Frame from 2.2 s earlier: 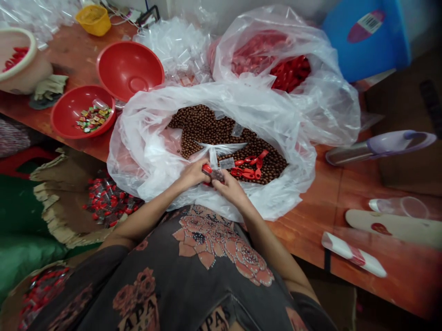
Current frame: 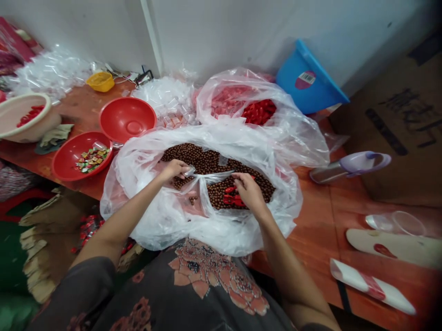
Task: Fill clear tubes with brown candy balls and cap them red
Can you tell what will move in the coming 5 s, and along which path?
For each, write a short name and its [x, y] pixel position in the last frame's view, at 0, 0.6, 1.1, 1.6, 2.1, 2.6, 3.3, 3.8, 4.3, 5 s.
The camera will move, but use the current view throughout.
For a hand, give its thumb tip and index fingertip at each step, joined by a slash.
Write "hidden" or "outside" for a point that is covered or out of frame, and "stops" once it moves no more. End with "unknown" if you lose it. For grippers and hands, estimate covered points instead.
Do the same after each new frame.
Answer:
clear candy tube: [189, 171] [208, 161] [202, 169] [200, 187] [205, 196] [205, 197] [207, 200] [210, 201] [209, 203] [208, 207]
red cap: hidden hidden [244, 184] [227, 189] [216, 193] [216, 196] [216, 197] [228, 192] [217, 199] [215, 202]
left hand: [196, 171]/[193, 171] [212, 166]/[210, 157] [202, 173]/[202, 164] [201, 192]/[202, 185] [207, 201]/[211, 191] [207, 202]/[211, 193] [210, 205]/[213, 195] [210, 206]/[213, 196] [210, 208]/[213, 199] [212, 211]/[215, 204]
right hand: [236, 181]/[230, 175] [250, 180]/[251, 171] [242, 186]/[242, 177] [225, 193]/[226, 181] [215, 198]/[215, 188] [220, 194]/[214, 193] [221, 195]/[215, 190] [225, 197]/[225, 183] [218, 205]/[211, 193] [206, 217]/[211, 204]

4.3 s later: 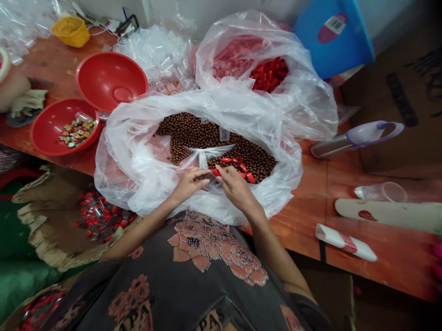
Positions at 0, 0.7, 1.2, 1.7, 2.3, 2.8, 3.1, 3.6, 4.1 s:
clear candy tube: [208, 177] [207, 181] [205, 186] [208, 186] [203, 190] [205, 184] stops
clear candy tube: [224, 133] [224, 133] [224, 133] [224, 133] [223, 132] [187, 149] [204, 138] [207, 134] [205, 140]
red cap: [216, 172] [214, 175] [209, 178] stops
left hand: [210, 181]/[213, 173] [212, 183]/[214, 176] [207, 168]/[217, 172] [210, 169]/[219, 174] [225, 131]/[219, 133] [192, 146]/[189, 146] [212, 139]/[207, 138] [212, 140]/[211, 134] [206, 142]/[208, 137]
right hand: [218, 178]/[211, 166] [205, 190]/[211, 177] [219, 177]/[222, 169] [201, 194]/[206, 172] [200, 200]/[206, 177] [242, 164]/[237, 159] [240, 161]/[236, 154] [234, 164]/[231, 158] [238, 159]/[239, 156]

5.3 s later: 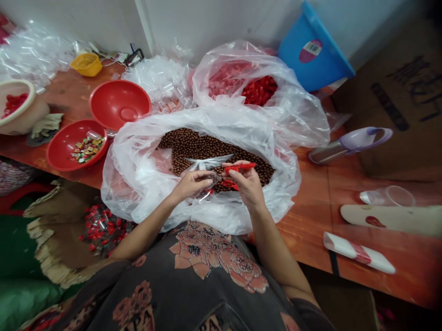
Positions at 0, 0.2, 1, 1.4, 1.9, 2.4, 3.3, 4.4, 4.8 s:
clear candy tube: [213, 177] [214, 180] [217, 187] [218, 190] [219, 191] [218, 191] [205, 189] hidden hidden
red cap: [231, 169] [224, 171] [225, 177] [227, 181] [224, 180] [223, 183] [206, 180] hidden hidden
left hand: [214, 182]/[217, 174] [216, 184]/[220, 175] [219, 185]/[222, 181] [220, 189]/[226, 184] [220, 188]/[224, 183] [224, 190]/[227, 187] [204, 174]/[210, 176] [91, 192]/[90, 194] [201, 130]/[208, 124]
right hand: [229, 171]/[233, 166] [225, 174]/[230, 169] [215, 200]/[224, 173] [230, 191]/[225, 182] [210, 201]/[222, 176] [232, 184]/[226, 172] [208, 199]/[213, 176] unknown

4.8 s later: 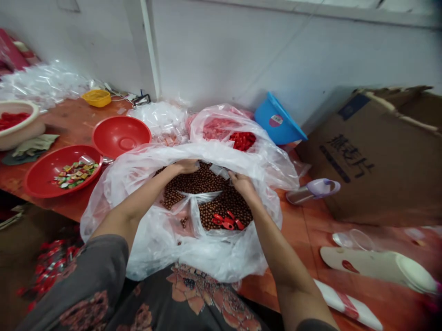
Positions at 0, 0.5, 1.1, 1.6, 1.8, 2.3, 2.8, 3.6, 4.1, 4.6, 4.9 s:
clear candy tube: hidden hidden [182, 191] [179, 187] [187, 184] [199, 183] [201, 189] [208, 211] [209, 219] [207, 223] [209, 225]
red cap: hidden hidden hidden hidden hidden hidden [219, 218] [225, 208] [216, 212] [221, 219] [222, 217]

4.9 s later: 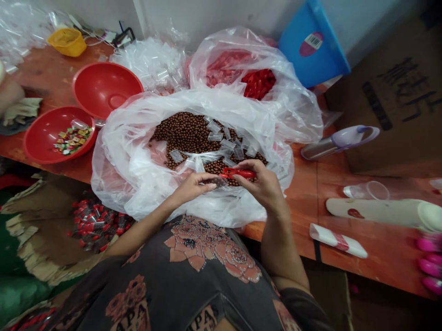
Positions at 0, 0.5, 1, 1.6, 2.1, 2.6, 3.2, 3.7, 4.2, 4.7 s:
clear candy tube: [213, 181] [214, 181] [214, 182] [214, 182] [214, 180] [215, 184] [207, 192] [208, 195] [203, 188] [203, 188]
red cap: [227, 173] [221, 171] [216, 171] [212, 167] [215, 169] [215, 170] [210, 182] [208, 189] [203, 182] [203, 182]
left hand: [217, 186]/[221, 178] [215, 187]/[221, 179] [217, 187]/[222, 179] [216, 186]/[220, 177] [212, 186]/[218, 180] [218, 184]/[220, 180] [210, 174]/[219, 184] [210, 180]/[218, 181] [192, 163]/[195, 160] [208, 141]/[203, 140]
right hand: [232, 178]/[235, 166] [225, 176]/[225, 167] [220, 180]/[220, 170] [213, 190]/[218, 169] [223, 183]/[218, 173] [212, 191]/[221, 170] [208, 198]/[215, 178] [205, 203]/[208, 183] [210, 199]/[211, 181] [231, 179]/[227, 171]

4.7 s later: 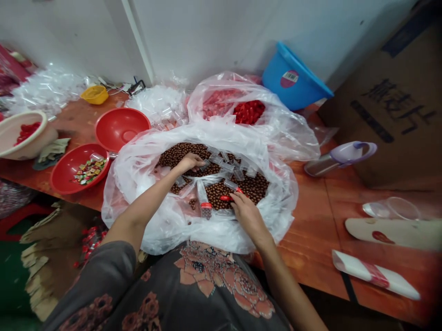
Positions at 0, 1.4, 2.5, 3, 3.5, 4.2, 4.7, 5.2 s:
clear candy tube: [203, 164] [203, 174] [212, 201] [211, 202] [212, 203] [211, 207] [212, 209] [210, 218]
red cap: hidden [240, 192] [222, 193] [222, 198] [220, 201] [221, 206] [220, 207] [213, 208]
left hand: [208, 165]/[204, 164] [204, 180]/[205, 170] [214, 206]/[217, 199] [212, 207]/[214, 199] [213, 209]/[216, 200] [214, 211]/[218, 205] [215, 214]/[218, 208] [212, 198]/[220, 203]
right hand: [234, 202]/[229, 194] [244, 193]/[242, 187] [233, 199]/[233, 191] [228, 204]/[223, 195] [229, 209]/[218, 194] [223, 213]/[217, 199] [215, 220]/[217, 200] [209, 224]/[212, 207]

